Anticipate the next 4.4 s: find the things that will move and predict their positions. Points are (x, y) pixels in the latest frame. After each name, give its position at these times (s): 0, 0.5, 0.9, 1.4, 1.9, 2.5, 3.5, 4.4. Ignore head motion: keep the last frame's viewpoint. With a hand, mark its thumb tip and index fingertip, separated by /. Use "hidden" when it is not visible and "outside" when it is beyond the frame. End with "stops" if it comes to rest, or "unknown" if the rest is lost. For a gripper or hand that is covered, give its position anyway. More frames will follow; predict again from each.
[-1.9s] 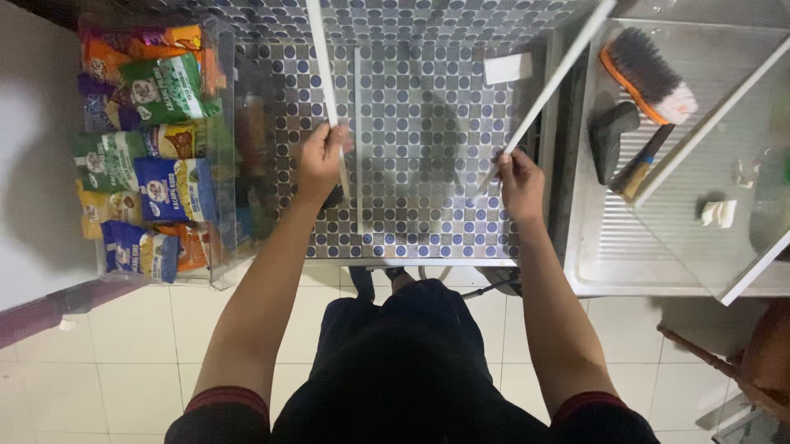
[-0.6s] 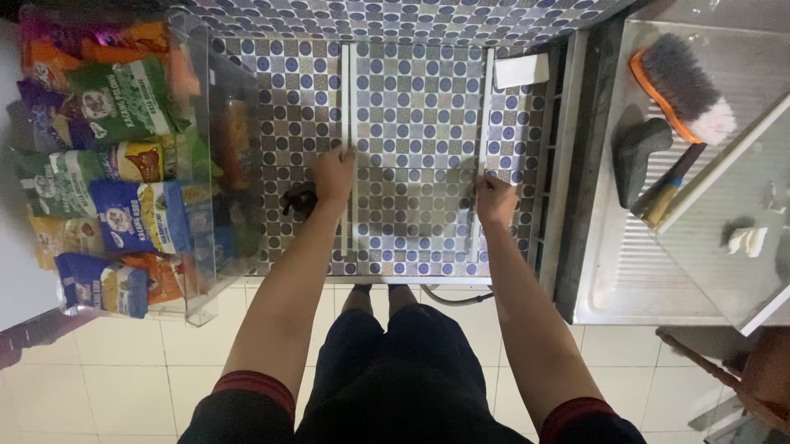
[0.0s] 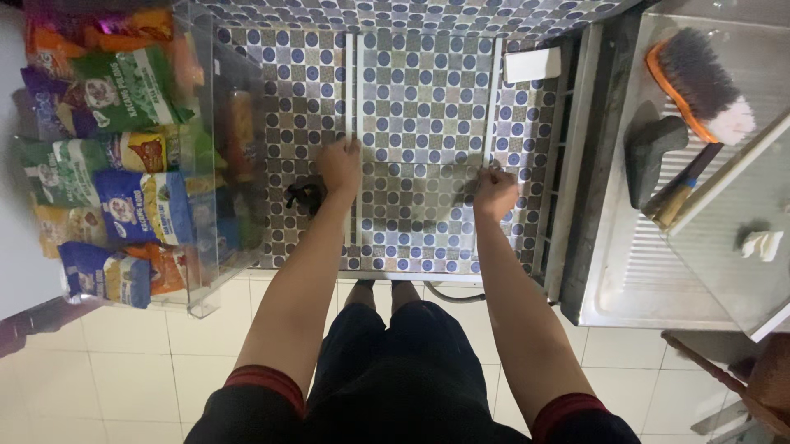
black cloth: (305, 197) (308, 199) (310, 200) (350, 156) (358, 40) (354, 135) (350, 264) (384, 59)
left hand: (358, 140)/(351, 149) (329, 180)/(315, 149) (331, 216)/(319, 183) (350, 167)/(357, 141) (356, 57)/(363, 24) (354, 149)/(363, 124) (358, 266)/(361, 247) (375, 60)/(384, 41)
right hand: (483, 172)/(491, 169) (485, 190)/(490, 184) (454, 237)/(470, 212) (453, 234)/(455, 212) (449, 232)/(451, 209) (449, 233)/(450, 210) (447, 242)/(450, 220) (448, 232)/(452, 209)

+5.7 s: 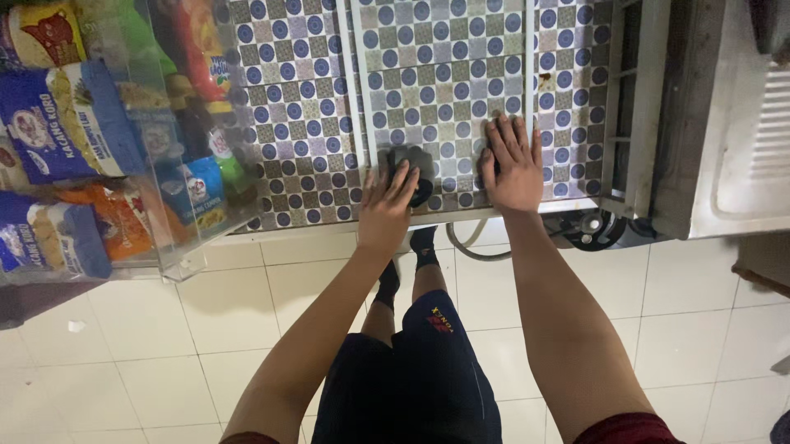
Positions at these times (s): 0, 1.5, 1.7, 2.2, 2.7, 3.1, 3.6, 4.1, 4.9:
black cloth: (406, 174) outside outside outside (431, 150) (431, 164) outside outside (451, 140)
left hand: (405, 199)/(416, 170) outside outside outside (424, 180)/(441, 143) (425, 183)/(440, 153) outside outside (447, 170)/(458, 132)
right hand: (489, 152)/(491, 124) (489, 151)/(490, 121) (489, 152)/(490, 120) (489, 151)/(490, 121) (493, 154)/(499, 121) (500, 156)/(510, 121) (498, 153)/(511, 114) (497, 151)/(512, 112) (504, 164)/(514, 127)

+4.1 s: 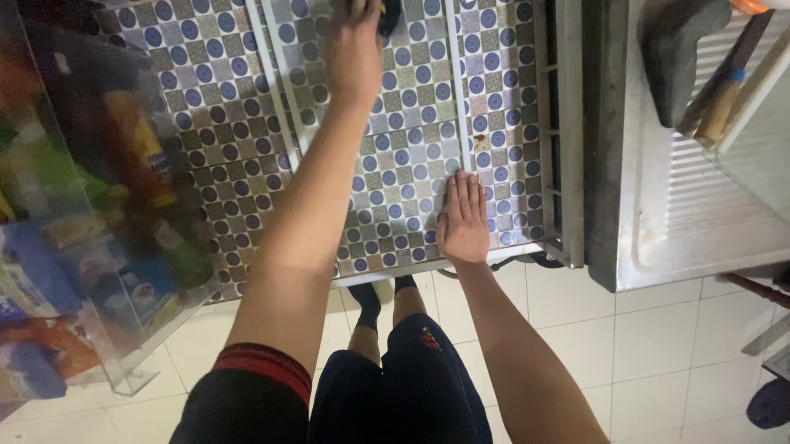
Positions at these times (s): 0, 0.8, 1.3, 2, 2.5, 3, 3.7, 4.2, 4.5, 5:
black cloth: (377, 15) (400, 215) (414, 232) (410, 22) (420, 30) (438, 196) (456, 228) (446, 87) outside (426, 65)
left hand: (372, 40)/outside (402, 236)/(405, 205) (413, 242)/(424, 221) (405, 40)/outside (418, 57)/(420, 15) (435, 213)/(442, 185) (444, 247)/(461, 218) (431, 110)/(445, 70) (436, 0)/outside (414, 93)/(426, 51)
right hand: (447, 213)/(456, 177) (455, 223)/(460, 190) (466, 218)/(477, 185) (465, 218)/(480, 182) (469, 213)/(484, 179) (474, 211)/(484, 182) (488, 222)/(476, 192) (489, 220)/(481, 193) (490, 216)/(484, 187) (491, 211)/(483, 186)

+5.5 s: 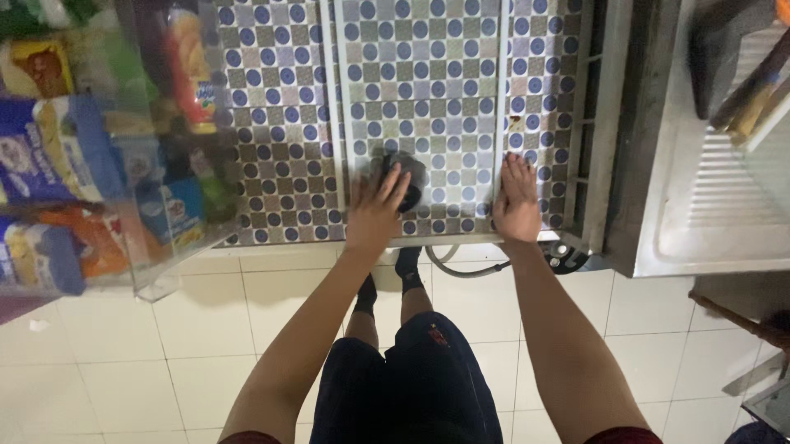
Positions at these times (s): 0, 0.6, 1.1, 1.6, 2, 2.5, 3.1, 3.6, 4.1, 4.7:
glass shelf with white edge trims: (423, 96) (425, 93) (421, 89) (401, 126) (249, 218) (62, 329) outside outside outside outside
black cloth: (399, 181) (287, 178) (287, 178) (287, 178) (287, 178) (287, 178) (287, 178) hidden hidden hidden
maroon lower refrigerator door: hidden hidden hidden (42, 265) (42, 265) (42, 265) (42, 265) (35, 256) (3, 207) (79, 360)
left hand: (394, 208)/(407, 173) (356, 174)/(331, 160) (352, 160)/(347, 172) (315, 308)/(327, 317) outside outside outside outside outside outside
right hand: (508, 191)/(505, 164) (495, 155)/(506, 164) (505, 151)/(501, 171) (519, 246)/(504, 247) (336, 348)/(345, 377) (93, 423)/(153, 426) outside outside outside (108, 419)/(122, 391)

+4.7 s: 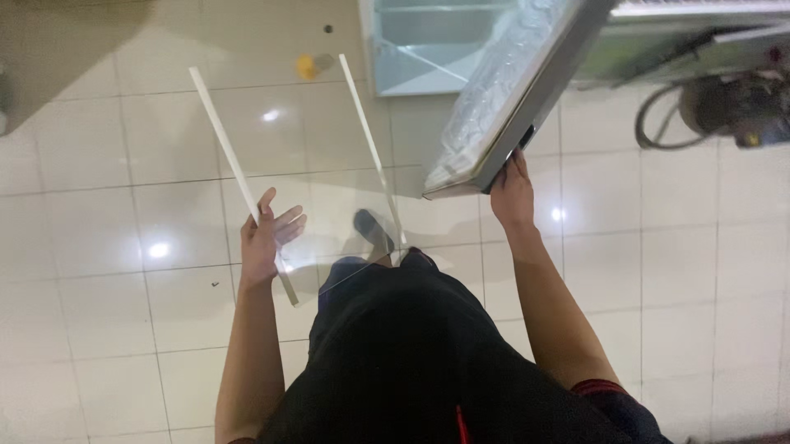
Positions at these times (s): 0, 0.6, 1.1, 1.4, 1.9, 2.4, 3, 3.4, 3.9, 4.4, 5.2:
glass shelf with white edge trims: (311, 173) (459, 128) (423, 94) (399, 72) (447, 45) outside outside outside outside outside outside
maroon lower refrigerator door: (518, 99) (606, 93) outside stops
left hand: (264, 205)/(273, 190) (392, 145)/(400, 137) (347, 89)/(360, 88) (313, 52)/(308, 50) (338, 125)/(341, 133) (351, 23)/(359, 13) outside outside outside outside outside
right hand: (504, 167)/(509, 149) (630, 183)/(647, 172) (500, 99)/(480, 89) (453, 107)/(449, 91) (493, 91)/(493, 79) (510, 13)/(514, 2) outside outside outside outside outside

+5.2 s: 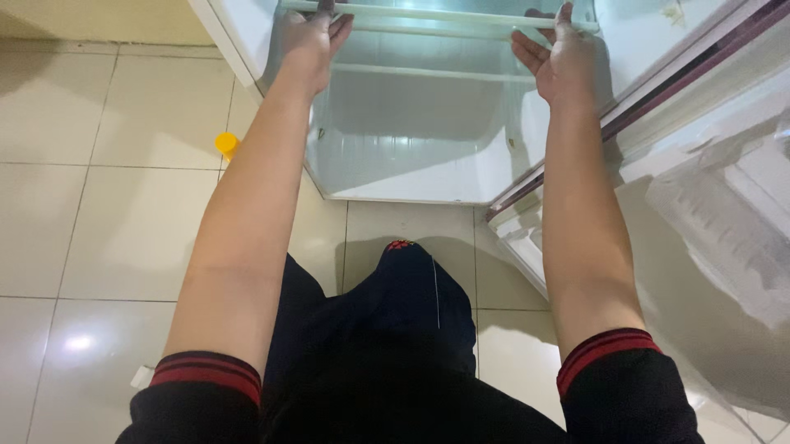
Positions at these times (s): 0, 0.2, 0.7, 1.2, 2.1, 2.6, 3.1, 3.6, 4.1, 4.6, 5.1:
maroon lower refrigerator door: (697, 247) (697, 247) (697, 247) (697, 247) (374, 226) (327, 137) (299, 155) (187, 104) stops
left hand: (329, 1)/(333, 6) outside/(332, 2) (363, 71)/(367, 89) (291, 203)/(308, 189) (81, 332)/(119, 313) (192, 331)/(186, 254) (182, 331)/(171, 289) (256, 273)/(269, 239) (461, 181)/(464, 150) (578, 61)/(581, 4) (549, 39)/outside
right hand: (570, 8)/(549, 11) (566, 10)/(545, 17) (513, 122)/(496, 121) (479, 256)/(490, 225) (334, 265)/(389, 247) (230, 210)/(301, 184) (318, 271)/(365, 240) (407, 264)/(437, 247) (630, 189)/(627, 174) (751, 65)/(755, 56) (693, 57)/(728, 12)

